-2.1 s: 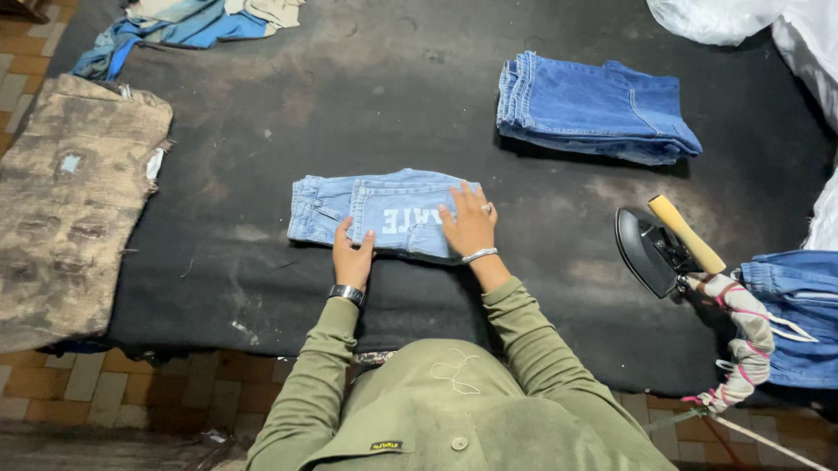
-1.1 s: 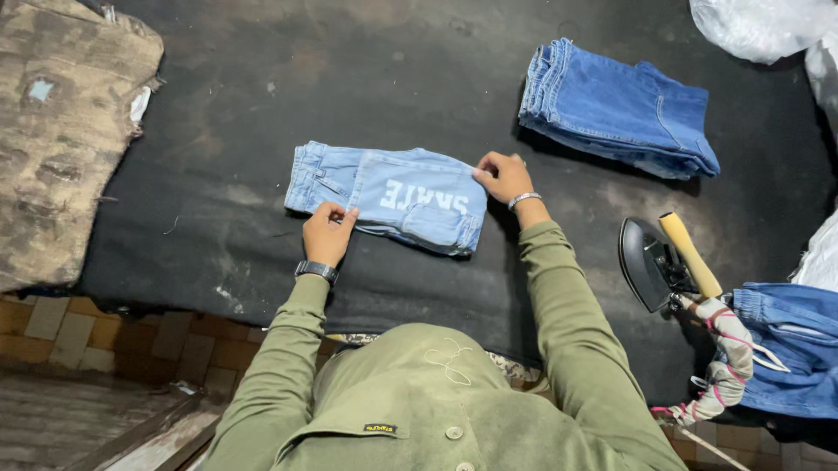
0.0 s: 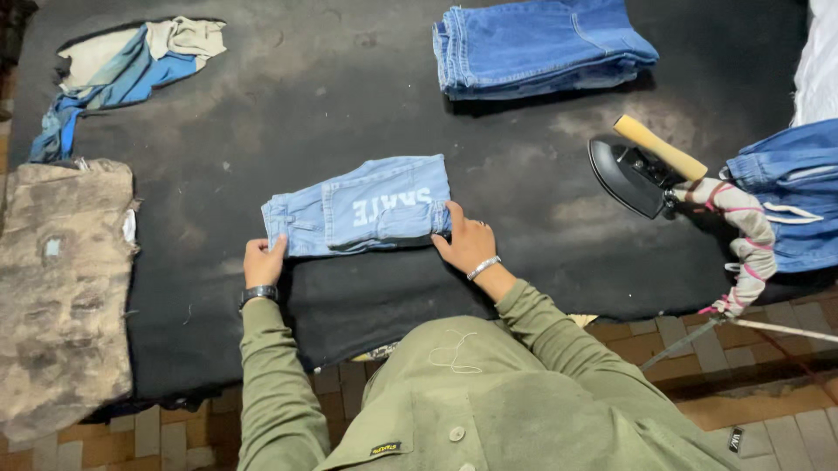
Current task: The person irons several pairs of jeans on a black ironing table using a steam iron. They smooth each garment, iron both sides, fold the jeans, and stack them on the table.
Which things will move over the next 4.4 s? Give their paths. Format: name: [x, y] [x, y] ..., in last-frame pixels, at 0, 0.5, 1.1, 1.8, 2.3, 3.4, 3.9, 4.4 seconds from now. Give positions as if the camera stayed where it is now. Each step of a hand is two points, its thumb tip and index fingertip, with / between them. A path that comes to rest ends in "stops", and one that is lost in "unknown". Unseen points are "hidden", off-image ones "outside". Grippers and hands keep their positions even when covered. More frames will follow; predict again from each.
folded light blue jeans with SKATE print: [357, 207] [378, 205] outside [591, 38] stops
blue cargo jeans with white drawstring: [792, 196] [792, 196] [792, 196] [792, 196] outside [399, 263] [412, 254] [413, 236]
left hand: [281, 235]/[266, 241] [286, 210]/[271, 194] [455, 11]/outside [436, 112]/[409, 96] [401, 214]/[390, 204] [395, 280]/[386, 262] [433, 304]/[433, 276] [433, 272]/[439, 255]
right hand: [432, 239]/[446, 204] [463, 226]/[457, 205] [705, 5]/outside [738, 85]/[778, 45] outside [502, 285]/[497, 256] [537, 314]/[537, 285] [572, 334]/[591, 319]

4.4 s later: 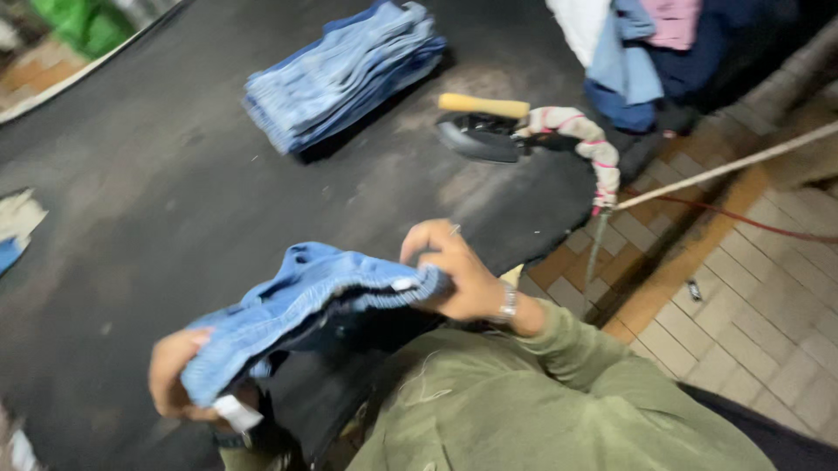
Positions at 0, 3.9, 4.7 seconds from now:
blue cargo jeans with white drawstring: [301, 298] [178, 297] [269, 281]
left hand: [271, 332]/[269, 314] outside [238, 322]/[214, 323]
right hand: [415, 312]/[417, 292] [400, 255]/[390, 247] [364, 205]/[380, 182]

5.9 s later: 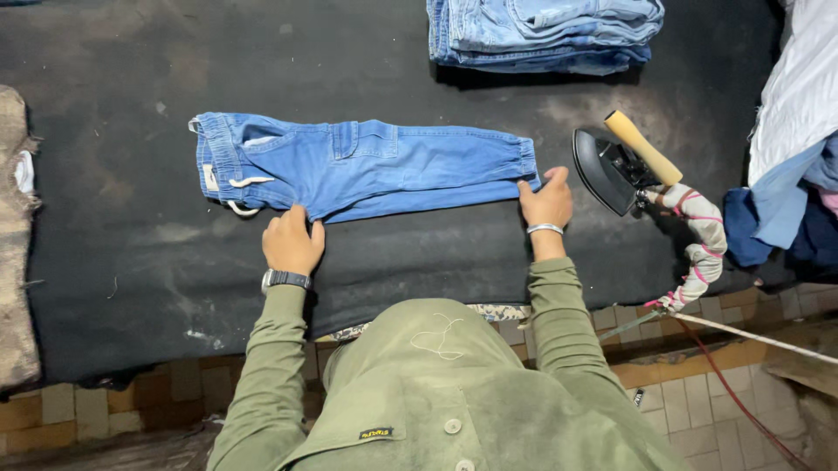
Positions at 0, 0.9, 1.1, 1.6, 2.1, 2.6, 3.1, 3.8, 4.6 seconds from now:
blue cargo jeans with white drawstring: [367, 166] [368, 170] [362, 176] [389, 165] [336, 139] [371, 168] [376, 182] [367, 172] [357, 181]
black steam iron with wooden handle: [617, 165] [617, 165] [617, 165] [617, 165] [617, 165] [617, 165] [617, 165] [561, 125] [455, 161]
left hand: [316, 218]/[302, 215] [310, 225]/[301, 229] [314, 228]/[307, 226] [234, 169]/[230, 159] [267, 196]/[258, 187] [351, 178]/[339, 159] [327, 172]/[324, 162] [242, 188]/[200, 163] [211, 161]/[207, 158]
right hand: [522, 178]/[544, 172] [521, 173]/[546, 174] [511, 182]/[540, 175] [535, 116]/[560, 114] [498, 111]/[525, 102] [495, 167]/[495, 155] [528, 188]/[542, 156] [579, 137]/[591, 118] [466, 161]/[481, 149]

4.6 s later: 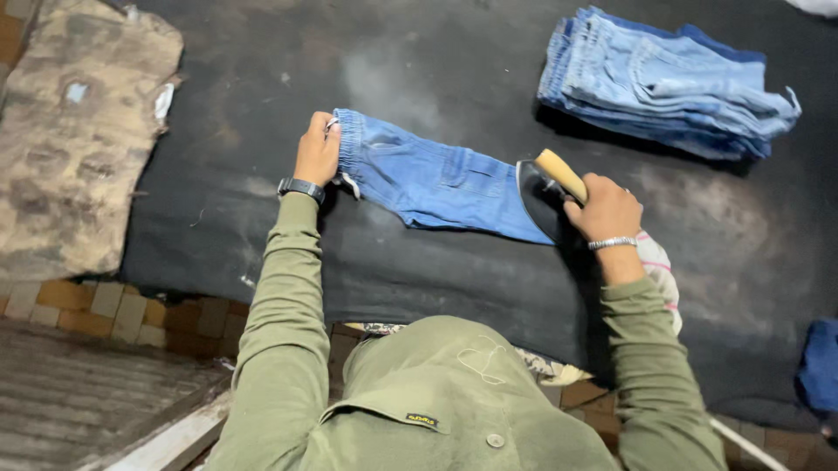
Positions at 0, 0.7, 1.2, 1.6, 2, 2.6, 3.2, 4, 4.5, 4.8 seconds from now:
blue cargo jeans with white drawstring: [452, 186] [471, 184] [472, 188] [465, 183] [457, 178] [421, 176] [456, 176] [464, 200] [423, 184] [432, 173]
black steam iron with wooden handle: [550, 196] [556, 190] [563, 188] [563, 188] [563, 188] [563, 188] [546, 145] [383, 161] [444, 165] [448, 194]
left hand: [333, 127]/[330, 124] [333, 141]/[309, 134] [328, 152]/[322, 150] [348, 161]/[336, 165] [351, 162]/[338, 162] [346, 158]/[335, 166] [352, 155]/[338, 162] [398, 205]/[395, 200] [396, 226]/[390, 214] [394, 227]/[397, 219]
right hand: [567, 201]/[586, 194] [574, 191]/[593, 187] [379, 202]/[380, 168] [365, 198]/[372, 164] [369, 190]/[378, 170] [428, 140]/[425, 120] [553, 156]/[575, 141] [406, 175]/[414, 154] [462, 166]/[473, 149] [476, 198]/[475, 184]

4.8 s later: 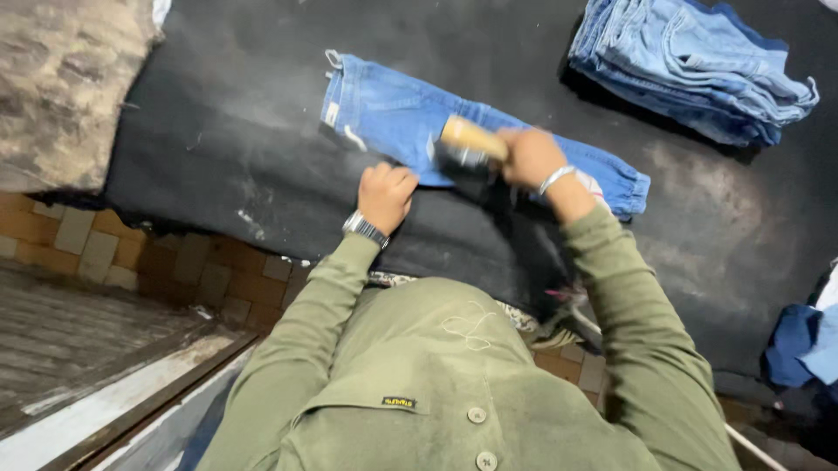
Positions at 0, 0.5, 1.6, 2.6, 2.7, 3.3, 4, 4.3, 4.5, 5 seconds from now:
blue cargo jeans with white drawstring: [452, 131] [503, 141] [508, 146] [557, 212] [566, 216] [495, 154] [498, 159] [491, 149] [490, 150] [481, 152]
black steam iron with wooden handle: [467, 154] [518, 165] [734, 220] stops
left hand: [407, 187]/[411, 179] [409, 138]/[411, 134] [368, 100]/[373, 73] [451, 116]/[466, 93] [454, 112]/[461, 90] [324, 144]/[330, 120] [327, 135]/[309, 128] [316, 124]/[302, 120] [321, 120]/[298, 119] [314, 112]/[286, 95]
right hand: [493, 161]/[494, 145] [536, 183]/[541, 170] [636, 177]/[646, 163] [648, 308]/[649, 301] [657, 307]/[660, 299] [615, 225]/[616, 211] [627, 209]/[648, 210] [618, 214]/[635, 218] [614, 218]/[637, 220] [618, 206]/[646, 203]

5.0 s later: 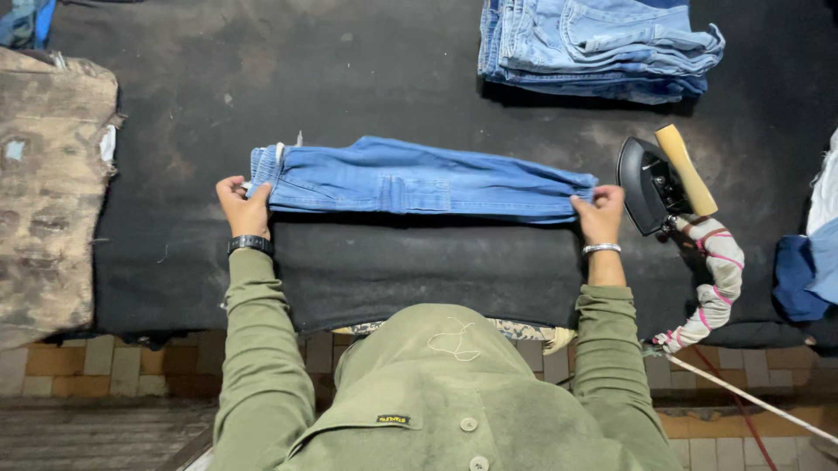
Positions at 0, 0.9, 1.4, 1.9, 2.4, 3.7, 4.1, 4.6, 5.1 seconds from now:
blue cargo jeans with white drawstring: [419, 181] [392, 212] [392, 212] [392, 212] [413, 181] [417, 168] [407, 171] [431, 183] [418, 177]
black steam iron with wooden handle: [659, 182] [657, 159] [657, 188] [509, 189] [490, 178] [302, 179] [472, 158] [637, 185] [668, 169]
left hand: [271, 182]/[242, 174] outside outside outside [294, 165]/[269, 150] [256, 187]/[257, 179] [264, 195]/[256, 194] [298, 186]/[278, 180] [265, 169]/[252, 177]
right hand: [576, 195]/[601, 184] [656, 169]/[700, 137] [665, 186]/[692, 187] [535, 198]/[542, 172] [508, 179]/[516, 168] [332, 180]/[333, 170] [491, 166]/[496, 157] [665, 189]/[678, 183] [567, 197]/[587, 200]

